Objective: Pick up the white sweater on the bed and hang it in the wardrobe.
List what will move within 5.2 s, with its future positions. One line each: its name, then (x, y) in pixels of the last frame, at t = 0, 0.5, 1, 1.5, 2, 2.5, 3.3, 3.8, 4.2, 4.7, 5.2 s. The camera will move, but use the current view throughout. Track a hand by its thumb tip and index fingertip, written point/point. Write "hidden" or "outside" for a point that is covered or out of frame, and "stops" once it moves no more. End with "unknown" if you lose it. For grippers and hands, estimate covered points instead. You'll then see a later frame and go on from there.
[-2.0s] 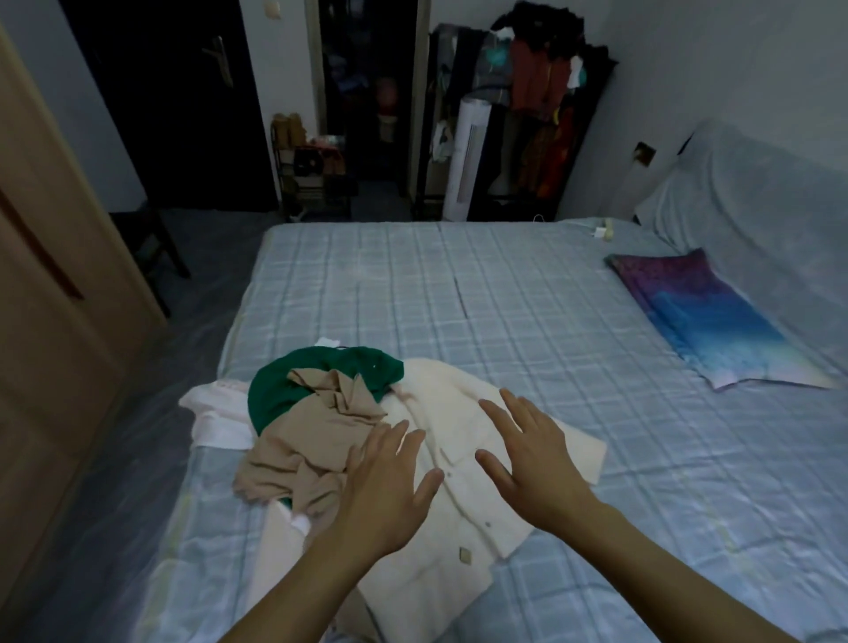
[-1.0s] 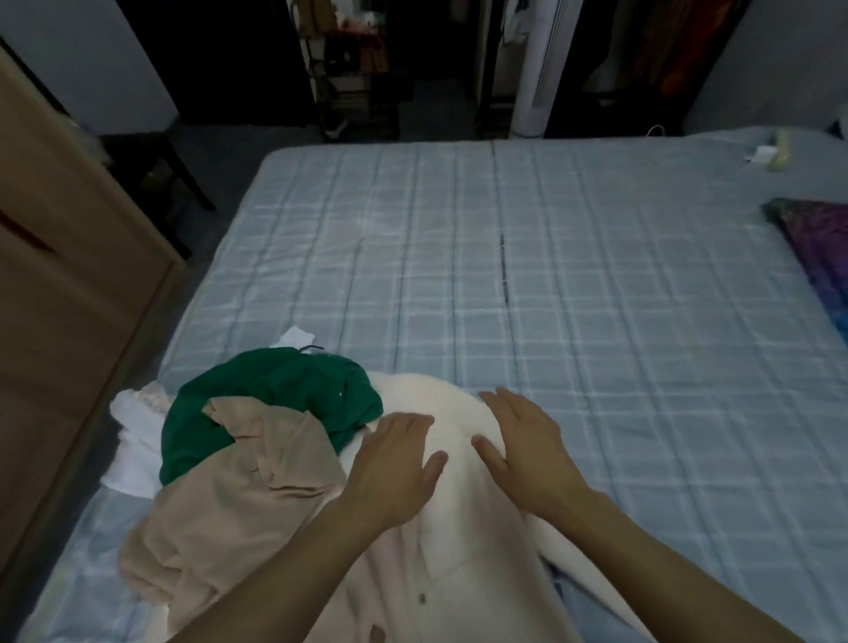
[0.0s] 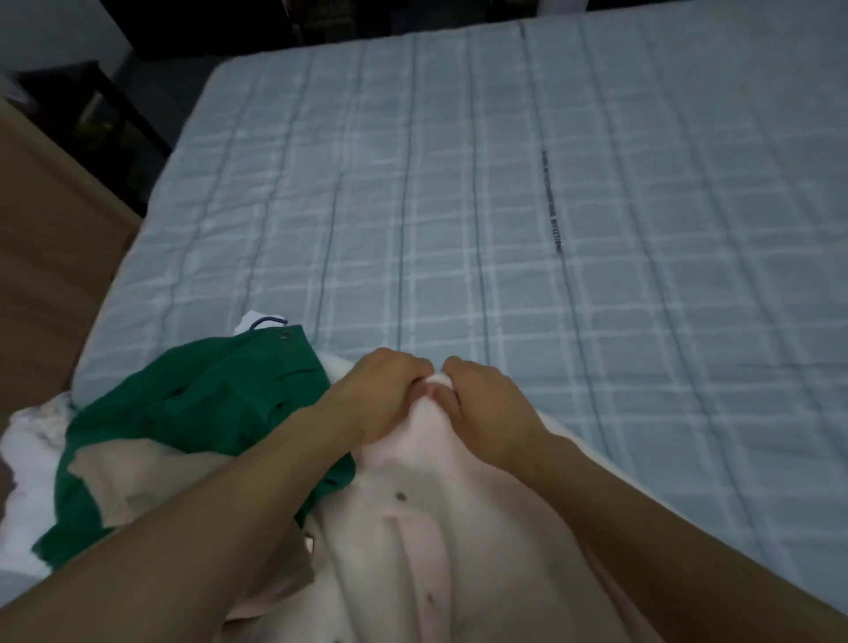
white sweater on purple hanger: (444, 544) (487, 571) outside outside outside outside hidden hidden hidden hidden outside
left hand: (424, 379)/(414, 400) outside unknown

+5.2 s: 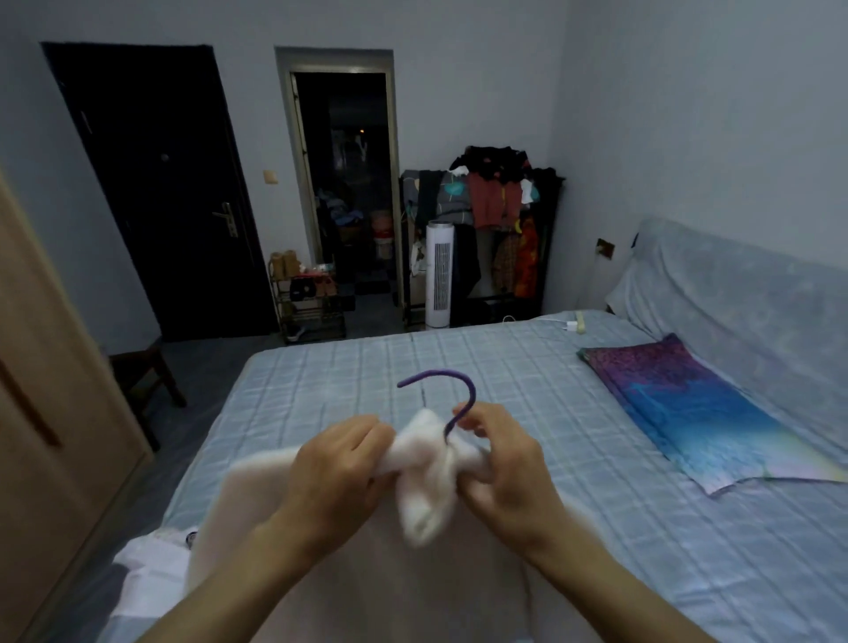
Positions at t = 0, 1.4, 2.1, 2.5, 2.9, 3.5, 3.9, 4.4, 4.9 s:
white sweater on purple hanger: (417, 570) outside hidden hidden hidden hidden hidden hidden hidden
left hand: (395, 454)/(381, 453) outside unknown
right hand: (454, 464)/(453, 423) outside unknown

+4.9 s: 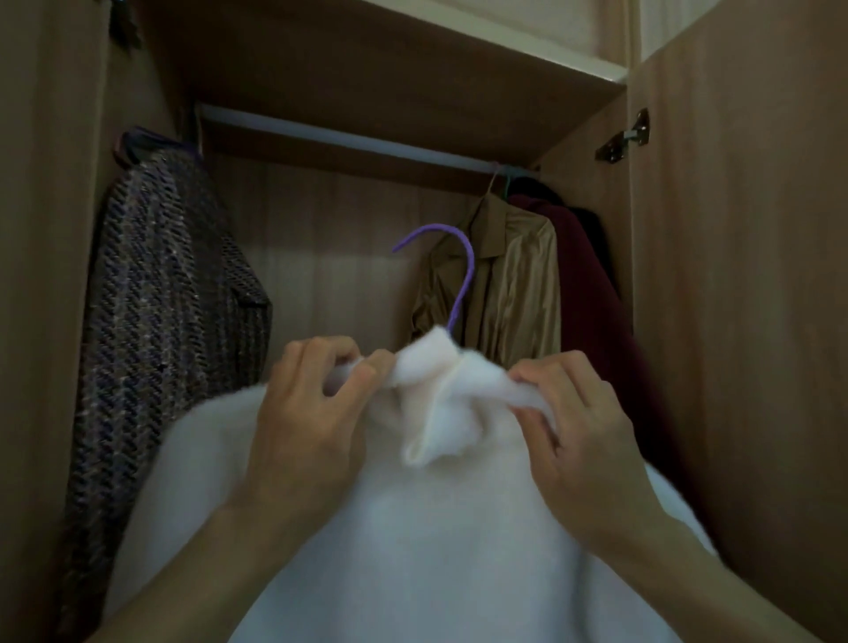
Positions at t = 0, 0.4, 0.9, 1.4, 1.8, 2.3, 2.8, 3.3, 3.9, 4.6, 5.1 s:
white sweater on purple hanger: (424, 544) (451, 397) (424, 336) (384, 307) (414, 275) (443, 266) (476, 290) (498, 306) (472, 323) (501, 316) (496, 315)
left hand: (345, 376)/(373, 351) (394, 301)/(413, 286) (380, 263)/(391, 252) (351, 235)/(359, 222) (392, 202)/(398, 191) (432, 198)/(430, 202) (464, 222)/(445, 200) (482, 240)/(468, 223) (454, 331)/(437, 297) (484, 330)/(463, 303) (477, 352)/(469, 332)
right hand: (525, 406)/(511, 373) (516, 323)/(505, 303) (466, 289)/(456, 268) (416, 251)/(408, 235) (445, 217)/(441, 203) (463, 209)/(459, 193) (466, 243)/(468, 212) (476, 267)/(476, 225) (466, 326)/(467, 285) (494, 332)/(505, 304) (478, 347)/(486, 317)

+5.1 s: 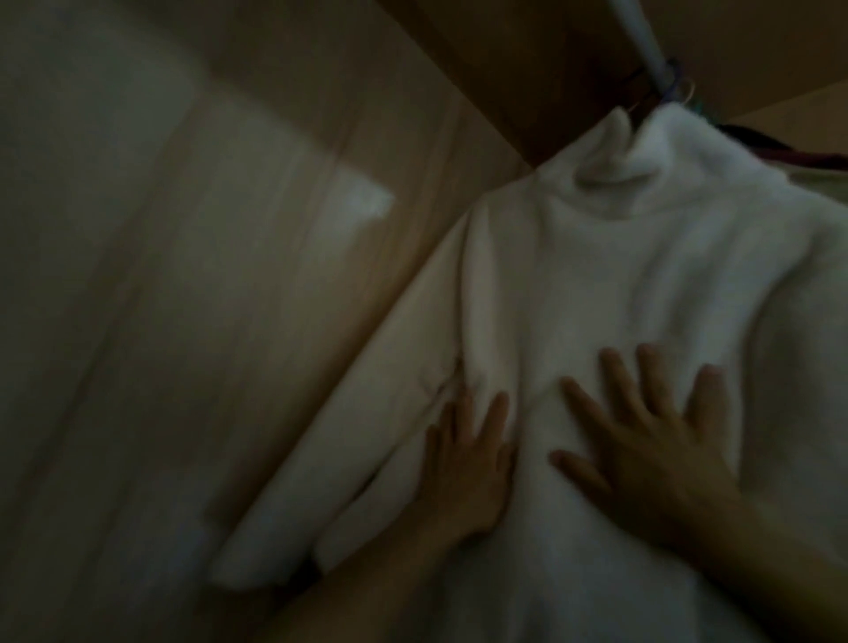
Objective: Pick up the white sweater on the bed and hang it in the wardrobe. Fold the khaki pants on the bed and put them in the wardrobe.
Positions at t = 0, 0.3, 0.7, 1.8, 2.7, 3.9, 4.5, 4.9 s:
white sweater on purple hanger: (576, 378) (591, 382) (604, 396) (842, 526) (842, 526) (842, 526) hidden hidden
left hand: (511, 444)/(501, 393) (526, 550)/(490, 471) (520, 583)/(490, 500) outside unknown
right hand: (554, 448)/(569, 377) (536, 586)/(549, 486) (546, 622)/(556, 523) outside unknown

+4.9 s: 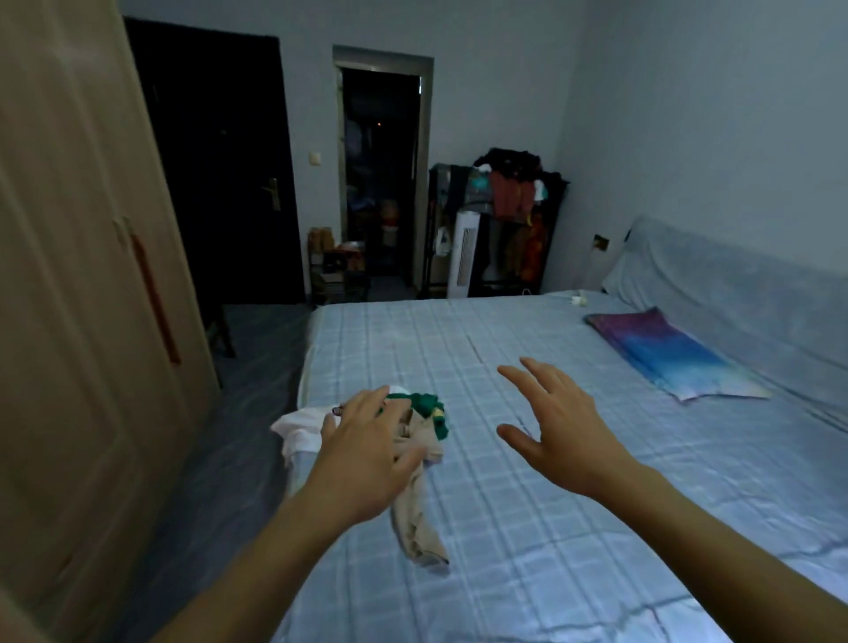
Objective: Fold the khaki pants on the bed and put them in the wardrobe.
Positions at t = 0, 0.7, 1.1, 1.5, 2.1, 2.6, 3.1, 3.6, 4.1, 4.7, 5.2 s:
khaki pants: (419, 471) (419, 471) (419, 471) (419, 471) (419, 471) (419, 471) (398, 451) (411, 419) (432, 357) (490, 307) (551, 294)
left hand: (422, 438)/(408, 392) (539, 384)/(515, 354) (517, 352)/(500, 329) (437, 336)/(428, 323) (399, 360)/(391, 353) (408, 395)/(401, 389) (405, 408)/(402, 410) (414, 373)/(412, 381) (433, 306)/(438, 304) (443, 279)/(443, 278) (522, 283)/(507, 272)
right hand: (497, 423)/(502, 363) (605, 357)/(611, 312) (572, 345)/(578, 308) (509, 332)/(512, 302) (449, 350)/(448, 331) (421, 385)/(422, 373) (412, 414)/(414, 414) (430, 387)/(429, 388) (463, 364)/(459, 358) (520, 285)/(515, 284) (528, 250)/(523, 251)

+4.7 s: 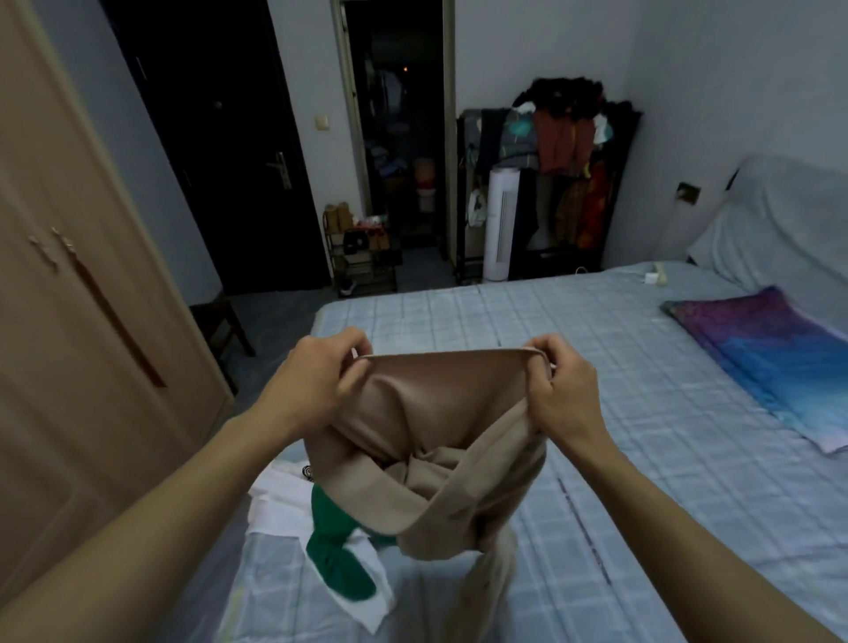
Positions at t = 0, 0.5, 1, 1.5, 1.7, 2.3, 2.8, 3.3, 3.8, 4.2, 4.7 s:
khaki pants: (437, 464) (601, 611) outside outside (542, 526) (501, 607) hidden outside hidden (601, 611) (699, 413)
left hand: (368, 360)/(367, 359) (511, 414)/(485, 366) (480, 452)/(472, 434) (392, 323)/(398, 315) (376, 259)/(382, 259) (357, 262)/(369, 265) (366, 319)/(370, 324) (314, 344)/(318, 347) (318, 338)/(321, 342) (367, 377)/(363, 378) (487, 291)/(490, 288)
right hand: (533, 353)/(522, 356) (534, 312)/(520, 319) (575, 294)/(556, 295) (603, 280)/(586, 287) (605, 269)/(591, 281) (525, 373)/(524, 338) (616, 360)/(598, 355) (616, 292)/(621, 329) (631, 389)/(618, 383) (689, 381)/(671, 374) outside/(833, 298)

